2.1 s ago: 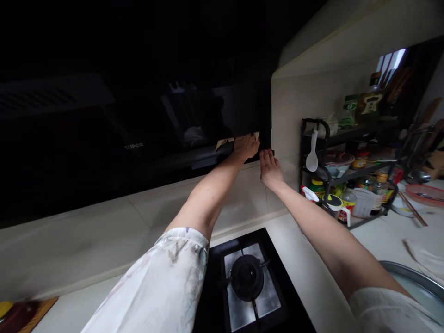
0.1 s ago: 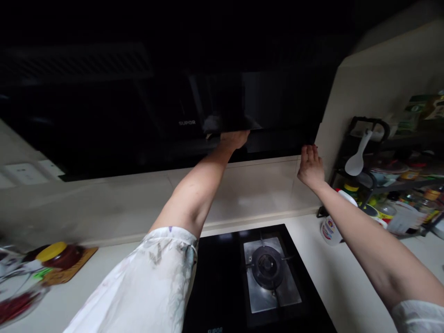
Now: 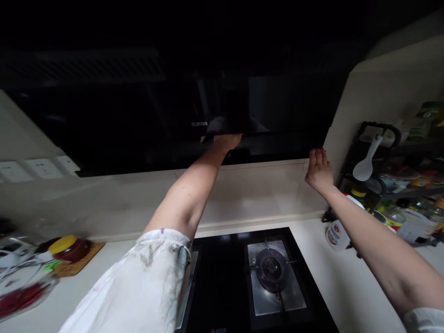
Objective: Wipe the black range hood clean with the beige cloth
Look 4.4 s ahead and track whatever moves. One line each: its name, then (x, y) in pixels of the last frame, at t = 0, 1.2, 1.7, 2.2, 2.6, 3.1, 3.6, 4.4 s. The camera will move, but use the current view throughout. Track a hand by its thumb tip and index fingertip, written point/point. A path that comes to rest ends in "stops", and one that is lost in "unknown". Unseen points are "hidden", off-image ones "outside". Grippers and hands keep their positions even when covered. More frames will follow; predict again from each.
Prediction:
beige cloth: (216, 138) hidden (92, 152) (136, 153) (210, 147) (247, 144) (266, 139) hidden
right hand: (310, 170)/(312, 150) (306, 169)/(324, 145) (313, 175)/(321, 149) (308, 169)/(317, 147) (308, 169)/(314, 148) (256, 165)/(250, 151) (244, 140)/(254, 134) unknown

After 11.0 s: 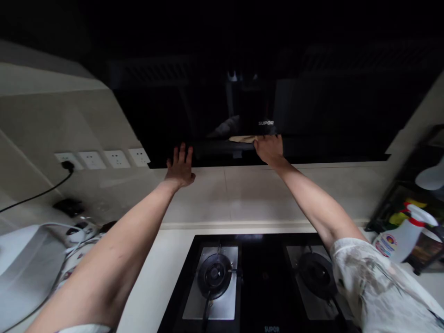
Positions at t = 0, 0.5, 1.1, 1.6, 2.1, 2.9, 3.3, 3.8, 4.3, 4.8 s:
beige cloth: (246, 140) (349, 141) hidden hidden hidden hidden hidden hidden (359, 136) (312, 139)
left hand: (193, 174)/(190, 147) (228, 169)/(210, 147) (227, 171)/(209, 147) (225, 171)/(210, 147) stops
right hand: (255, 140)/(258, 140) (345, 143)/(338, 146) (334, 109)/(305, 107) (297, 114)/(285, 114) (402, 113)/(356, 108) (287, 116)/(278, 117) (247, 127)/(251, 126) (378, 118)/(365, 109) (365, 111)/(340, 106) (283, 122)/(280, 122)

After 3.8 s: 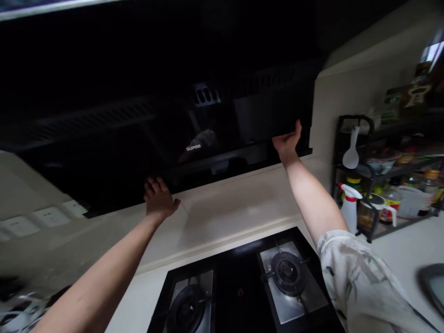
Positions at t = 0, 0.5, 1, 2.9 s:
beige cloth: hidden (284, 138) (248, 149) (162, 177)
right hand: (294, 120)/(282, 114) (280, 118)/(262, 116) (217, 140)/(215, 141) (174, 157)/(177, 159)

